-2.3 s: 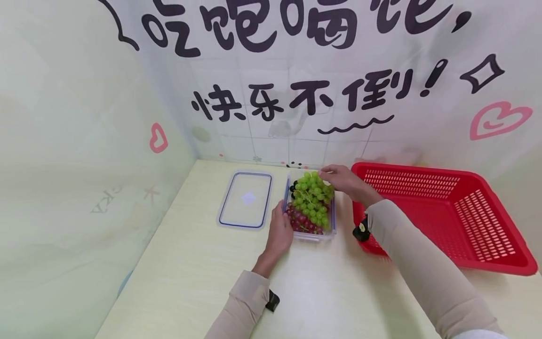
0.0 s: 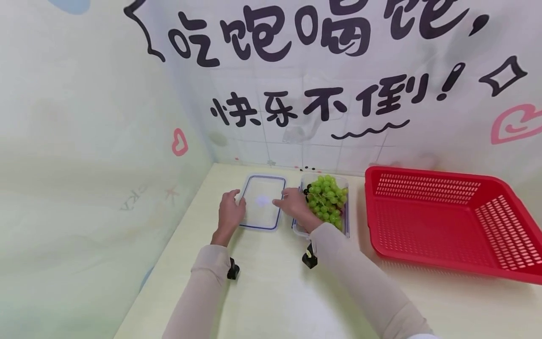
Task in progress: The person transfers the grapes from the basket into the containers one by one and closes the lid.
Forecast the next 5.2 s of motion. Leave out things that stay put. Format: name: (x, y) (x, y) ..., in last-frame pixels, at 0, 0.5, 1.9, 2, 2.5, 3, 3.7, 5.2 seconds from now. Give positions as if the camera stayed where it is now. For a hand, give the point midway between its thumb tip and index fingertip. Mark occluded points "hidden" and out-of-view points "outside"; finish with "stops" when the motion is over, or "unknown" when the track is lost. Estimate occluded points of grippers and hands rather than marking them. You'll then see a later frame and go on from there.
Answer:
clear plastic lid with blue rim: (261, 202) (262, 202) (258, 201) (257, 200) (255, 195) (261, 187) (282, 178) (328, 164)
left hand: (235, 194) (233, 194) (229, 196) (228, 195) (228, 192) (233, 186) (251, 175) (293, 164)
right hand: (271, 200) (266, 203) (270, 203) (269, 203) (270, 200) (279, 191) (299, 183) (347, 167)

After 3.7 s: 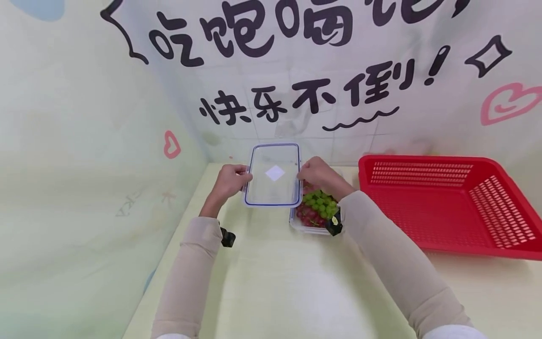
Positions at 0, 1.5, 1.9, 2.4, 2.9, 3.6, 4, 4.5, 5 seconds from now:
clear plastic lid with blue rim: (274, 174) (319, 157) (320, 148) (321, 141) (319, 145) (319, 151) (319, 157) (319, 166) (319, 173)
left hand: (243, 173) (285, 160) (284, 155) (285, 150) (285, 153) (285, 158) (283, 162) (287, 164) (286, 173)
right hand: (291, 179) (338, 159) (341, 154) (345, 149) (338, 149) (339, 153) (338, 159) (341, 161) (335, 166)

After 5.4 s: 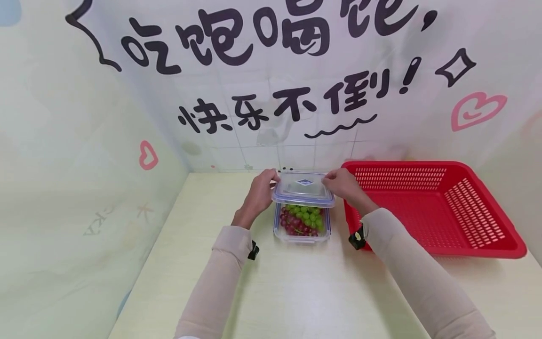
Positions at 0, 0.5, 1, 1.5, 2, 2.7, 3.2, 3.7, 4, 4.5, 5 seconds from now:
clear plastic lid with blue rim: (303, 187) (303, 195) (302, 198) (302, 199) (302, 201) stops
right hand: (316, 179) (315, 183) (314, 185) (314, 186) (314, 186) (315, 190) (314, 191) (321, 190) (321, 197) stops

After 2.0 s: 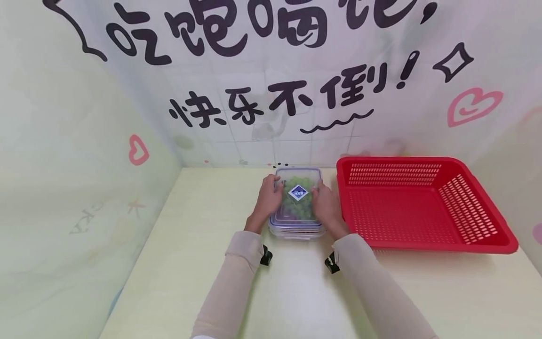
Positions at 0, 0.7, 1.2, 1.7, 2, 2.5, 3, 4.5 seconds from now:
right hand: (309, 183) (311, 186) (310, 188) (317, 187) (317, 193) stops

